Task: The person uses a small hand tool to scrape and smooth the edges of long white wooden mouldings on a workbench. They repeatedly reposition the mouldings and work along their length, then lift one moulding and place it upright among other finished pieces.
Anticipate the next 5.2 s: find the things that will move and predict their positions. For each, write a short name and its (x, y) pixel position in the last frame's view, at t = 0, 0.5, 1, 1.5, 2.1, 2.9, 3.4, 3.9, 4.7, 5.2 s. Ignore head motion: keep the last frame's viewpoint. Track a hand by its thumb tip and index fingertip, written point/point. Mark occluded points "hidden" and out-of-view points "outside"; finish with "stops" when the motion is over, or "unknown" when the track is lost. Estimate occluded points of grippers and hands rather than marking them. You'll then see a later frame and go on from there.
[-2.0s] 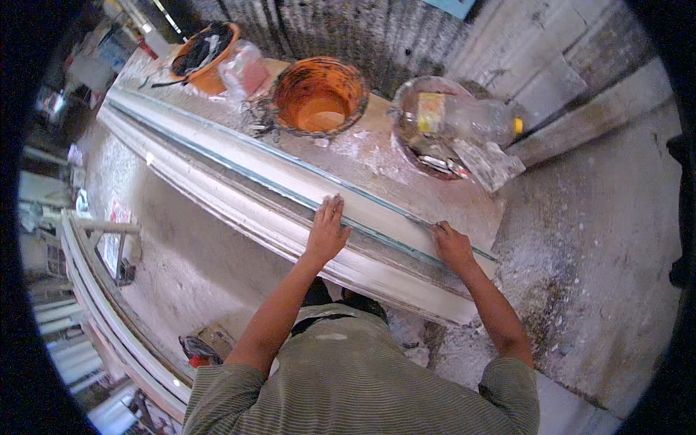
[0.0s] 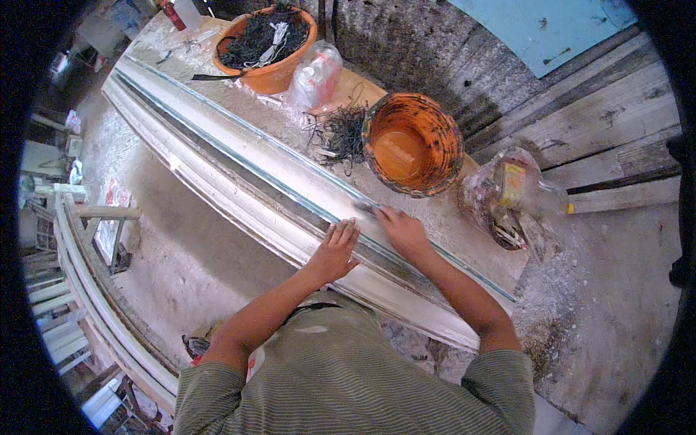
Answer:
small metal scraper with wooden handle: (367, 208) (408, 229) (290, 147) (333, 173) (363, 189) (237, 107) (222, 106) (235, 124) (163, 69) (175, 55)
left hand: (357, 261)/(356, 230) (327, 243)/(326, 217) (282, 203)/(268, 171) (285, 201)/(272, 169) (282, 193)/(283, 174) (184, 147)/(186, 129) (172, 128)/(169, 108) (161, 130)/(163, 112) (122, 110)/(126, 100) (111, 107)/(113, 102)
right hand: (390, 227)/(381, 212) (412, 244)/(412, 231) (296, 162)/(297, 153) (330, 178)/(317, 164) (357, 200)/(350, 187) (223, 112)/(220, 104) (203, 108)/(208, 101) (221, 123)/(217, 112) (147, 70)/(148, 66) (158, 58)/(160, 48)

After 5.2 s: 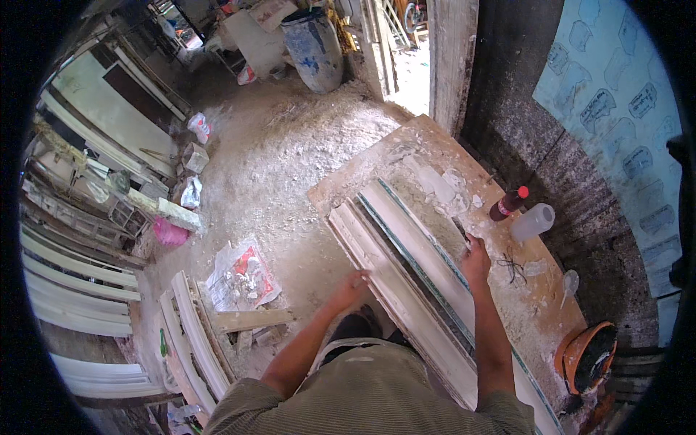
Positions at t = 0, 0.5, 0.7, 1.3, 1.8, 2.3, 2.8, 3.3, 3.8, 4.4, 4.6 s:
small metal scraper with wooden handle: (462, 232) (464, 254) (446, 276) (456, 261) (471, 208) stops
long white moulding: (511, 370) (511, 370) (511, 370) (511, 370) (511, 370) (511, 370) (511, 370) (511, 370) (498, 357) (508, 372) (510, 369)
left hand: (368, 282)/(369, 272) (364, 191)/(363, 189) (362, 198)/(359, 198) (368, 197)/(364, 195) (369, 197)/(366, 201) (377, 173)/(378, 181) (371, 208)/(373, 206) (370, 206)/(370, 204) (368, 189)/(362, 193) (360, 173)/(361, 176) (355, 169)/(352, 172)
right hand: (465, 251)/(469, 234) (463, 248)/(456, 248) (445, 275)/(437, 275) (442, 261)/(447, 262) (452, 247)/(468, 237) (435, 263)/(448, 260) (420, 244)/(432, 242) (409, 239)/(420, 236) (421, 256)/(435, 257) (469, 307)/(466, 309) (467, 306)/(463, 306)

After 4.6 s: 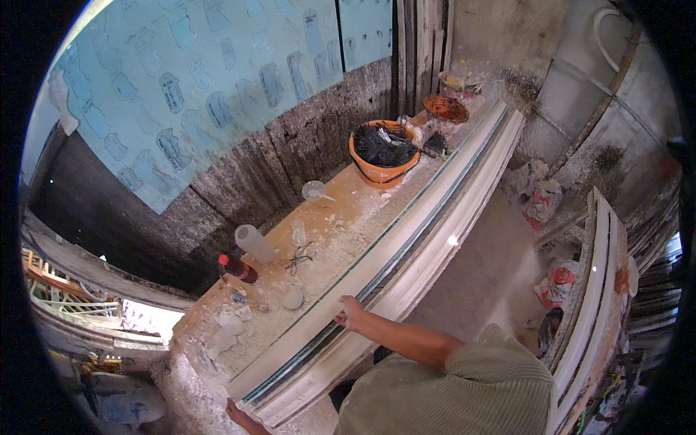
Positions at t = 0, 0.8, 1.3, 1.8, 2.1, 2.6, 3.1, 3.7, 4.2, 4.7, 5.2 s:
long white moulding: (399, 236) (413, 216) (419, 215) (401, 226) (404, 231) (402, 235) (394, 232) stops
left hand: (226, 400)/(230, 402) (308, 315)/(317, 309) (295, 332)/(299, 332) (309, 307)/(303, 312) (330, 300)/(325, 309) (325, 310)/(321, 320) (340, 284)/(327, 303) (365, 274)/(355, 279) (381, 329)/(372, 332) (363, 419)/(358, 421) outside
right hand: (337, 299)/(340, 300) (342, 298)/(340, 306) (456, 182)/(454, 185) (441, 173)/(443, 176) (459, 163)/(458, 169) (459, 163)/(463, 167) (441, 160)/(449, 164) (417, 183)/(423, 184) (371, 226)/(374, 225) (296, 303)/(296, 297) (248, 300)/(236, 285)

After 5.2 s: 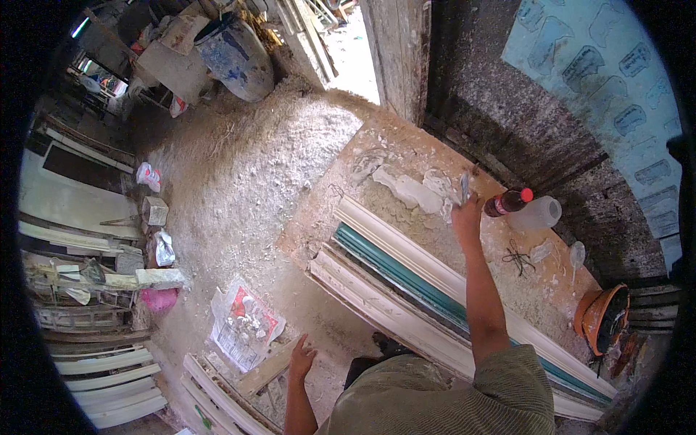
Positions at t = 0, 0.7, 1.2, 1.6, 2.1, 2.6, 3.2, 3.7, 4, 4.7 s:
small metal scraper with wooden handle: (465, 189) (459, 151) (351, 191) (493, 299) (509, 307) (551, 338) (584, 363) (612, 383) (619, 391) (615, 395)
left hand: (316, 350)/(310, 340) (324, 309)/(322, 295) (346, 269)/(348, 243) (364, 263)/(365, 231) (400, 286)/(402, 257) (485, 353)/(494, 331) (529, 399)/(535, 390) (560, 400)/(565, 393) (579, 401)/(586, 394) (574, 409)/(579, 404)
right hand: (459, 205)/(472, 186) (458, 160)/(458, 160) (367, 218)/(368, 205) (486, 302)/(488, 298) (505, 316)/(506, 309) (550, 345)/(548, 339) (581, 366)/(580, 361) (608, 386)/(608, 384) (615, 392)/(616, 388) (616, 390)/(618, 388)

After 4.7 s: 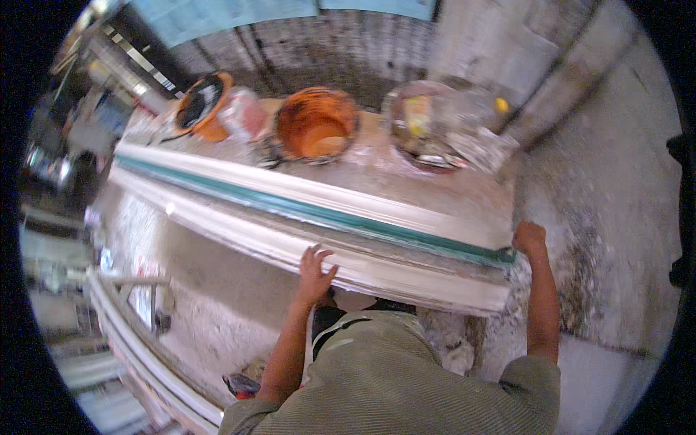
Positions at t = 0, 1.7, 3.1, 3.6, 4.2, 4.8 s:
small metal scraper with wooden handle: (511, 246) (170, 154) (136, 169) (135, 167) (143, 133) (142, 135)
left hand: (336, 268)/(330, 252) (146, 215)/(147, 208) (122, 178)/(124, 179) stops
right hand: (518, 240)/(521, 235) (158, 157)/(162, 153) (123, 169)/(126, 166) (122, 167)/(125, 165) (128, 139)/(127, 132) (131, 176)/(133, 170)

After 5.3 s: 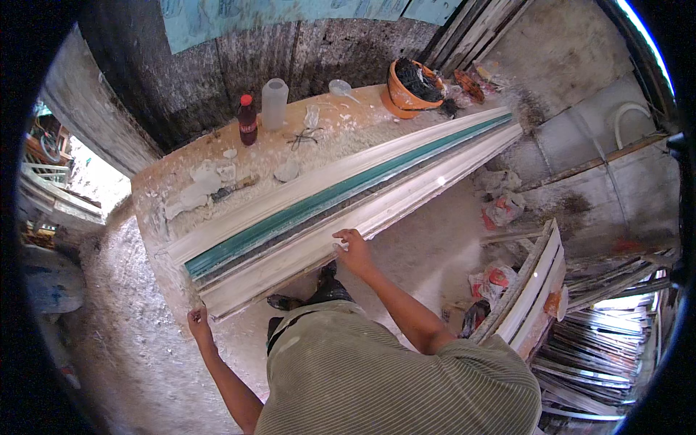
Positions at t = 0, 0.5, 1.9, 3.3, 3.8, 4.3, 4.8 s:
long white moulding: (424, 185) (424, 185) (425, 182) (431, 180) (421, 170) (404, 187) (404, 187)
left hand: (199, 307)/(201, 309) (196, 309)/(195, 307) (272, 255)/(276, 252) (278, 248)/(275, 255) (291, 227)/(287, 240) (311, 231)/(297, 239) (309, 243)/(295, 249)
right hand: (335, 246)/(335, 235) (364, 219)/(368, 211) (357, 221)/(350, 224) (457, 166)/(455, 171) (451, 155)/(452, 158) (469, 150)/(470, 153) (469, 153)/(470, 157)

